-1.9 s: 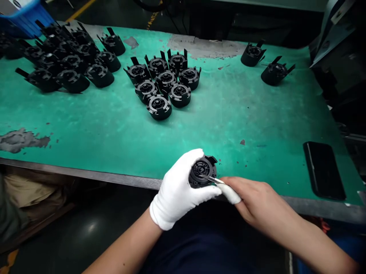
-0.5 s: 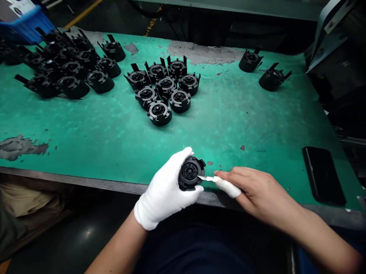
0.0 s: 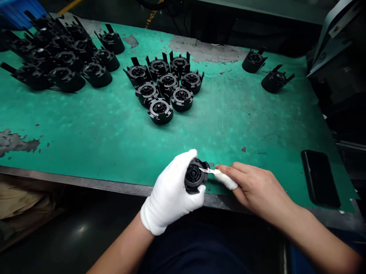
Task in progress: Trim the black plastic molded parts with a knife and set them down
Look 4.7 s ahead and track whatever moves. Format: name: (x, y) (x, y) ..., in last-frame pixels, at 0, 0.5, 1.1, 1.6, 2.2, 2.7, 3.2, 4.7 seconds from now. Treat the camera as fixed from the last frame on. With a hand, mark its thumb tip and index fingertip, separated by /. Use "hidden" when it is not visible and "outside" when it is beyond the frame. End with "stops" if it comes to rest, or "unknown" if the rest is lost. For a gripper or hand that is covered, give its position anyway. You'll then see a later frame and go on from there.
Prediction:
black plastic molded part: (195, 175) (198, 177) (197, 178) (195, 175) (198, 176) (194, 177) (192, 182) (185, 177)
small metal trimming knife: (212, 171) (213, 174) (218, 176) (209, 186) (210, 183) (215, 184) (197, 222) (207, 185)
left hand: (199, 183)/(196, 154) (204, 183)/(196, 155) (200, 186)/(197, 155) (203, 189)/(199, 150) (203, 193)/(207, 152) (204, 192)/(193, 154) (201, 190)/(185, 160) (196, 189)/(183, 153)
right hand: (231, 179)/(216, 168) (226, 182)/(215, 172) (232, 187)/(219, 178) (234, 200)/(210, 187) (236, 197)/(210, 183) (228, 201)/(211, 197) (191, 257)/(185, 244) (222, 192)/(207, 181)

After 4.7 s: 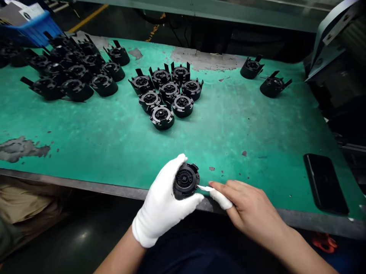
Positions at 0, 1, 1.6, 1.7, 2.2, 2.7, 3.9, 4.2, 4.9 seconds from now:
black plastic molded part: (186, 180) (183, 179) (194, 204) (194, 205) (193, 206) (193, 207) (184, 209) (188, 206) (189, 207)
small metal trimming knife: (208, 189) (213, 180) (224, 228) (217, 229) (203, 216) (201, 210) (204, 217) (202, 210) (203, 211)
left hand: (197, 192)/(183, 157) (196, 189)/(181, 155) (195, 206)/(196, 197) (193, 205)/(195, 195) (190, 208)/(192, 194) (190, 209)/(192, 196) (190, 212)/(182, 190) (192, 214)/(186, 191) (192, 215)/(190, 194)
right hand: (223, 196)/(208, 185) (218, 193)/(209, 178) (223, 234)/(203, 219) (225, 229)/(201, 225) (209, 223)/(202, 239) (209, 216)/(205, 235) (212, 224)/(200, 235) (209, 215)/(200, 232) (209, 213)/(195, 222)

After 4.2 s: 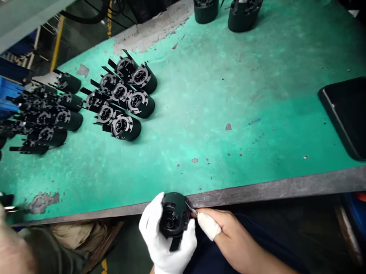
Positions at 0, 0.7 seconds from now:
right hand: (200, 216)/(196, 234) (202, 213)/(192, 223)

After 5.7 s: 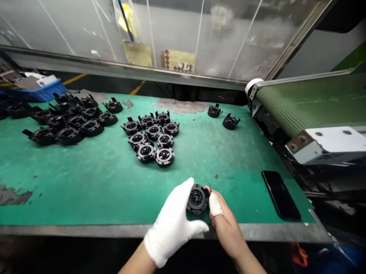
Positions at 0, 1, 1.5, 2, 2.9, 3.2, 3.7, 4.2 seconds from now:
black plastic molded part: (198, 199) (195, 208) (180, 196) (182, 197) (166, 208) (170, 210) (171, 207) (174, 213)
small metal trimming knife: (211, 193) (228, 177) (202, 198) (218, 163) (185, 203) (203, 179) (185, 212) (191, 214)
left hand: (198, 220)/(188, 183) (201, 224)/(196, 186) (188, 214)/(171, 173) (191, 209)/(181, 175) (176, 220)/(164, 186) (173, 226)/(171, 183) (186, 221)/(169, 186) (192, 227)/(173, 192)
right hand: (212, 199)/(205, 187) (243, 189)/(233, 179) (217, 203)/(205, 195) (227, 171)/(219, 166) (206, 195)/(194, 190) (219, 188)/(208, 179) (204, 225)/(190, 208) (212, 225)/(195, 210)

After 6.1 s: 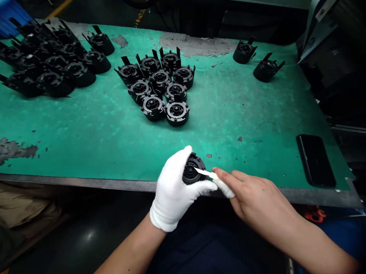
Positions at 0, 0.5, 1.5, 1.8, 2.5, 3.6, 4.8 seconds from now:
small metal trimming knife: (208, 174) (212, 171) (206, 173) (204, 172) (203, 171) (206, 171) (203, 164)
left hand: (214, 187)/(190, 150) (213, 179)/(192, 150) (211, 192)/(184, 148) (209, 185)/(186, 148) (211, 185)/(182, 146) (212, 186)/(186, 148) (210, 185)/(186, 150)
right hand: (236, 188)/(214, 170) (234, 185)/(215, 170) (228, 178)/(210, 171) (227, 177)/(208, 171) (225, 176)/(210, 168) (225, 183)/(219, 190) (223, 174)/(209, 161)

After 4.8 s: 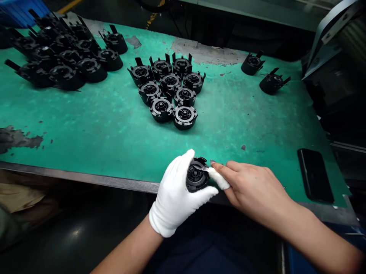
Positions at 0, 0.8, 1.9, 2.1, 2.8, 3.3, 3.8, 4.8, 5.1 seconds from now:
black plastic molded part: (197, 175) (197, 173) (199, 174) (199, 175) (202, 177) (207, 172) (208, 172) (204, 178) (206, 172)
small metal trimming knife: (207, 169) (210, 163) (215, 171) (214, 180) (215, 165) (221, 172) (229, 177) (215, 173) (223, 164)
left hand: (214, 190)/(193, 154) (208, 185)/(193, 154) (209, 185)/(198, 155) (208, 184)/(198, 155) (211, 200)/(191, 169) (216, 189)/(201, 152) (218, 189)/(209, 159) (210, 192)/(201, 175) (211, 206)/(187, 168)
right hand: (227, 180)/(213, 166) (226, 165)/(211, 161) (237, 178)/(216, 172) (238, 189)/(215, 179) (221, 178)/(209, 161) (242, 183)/(225, 171) (250, 192)/(232, 178) (226, 184)/(211, 168) (239, 177)/(222, 164)

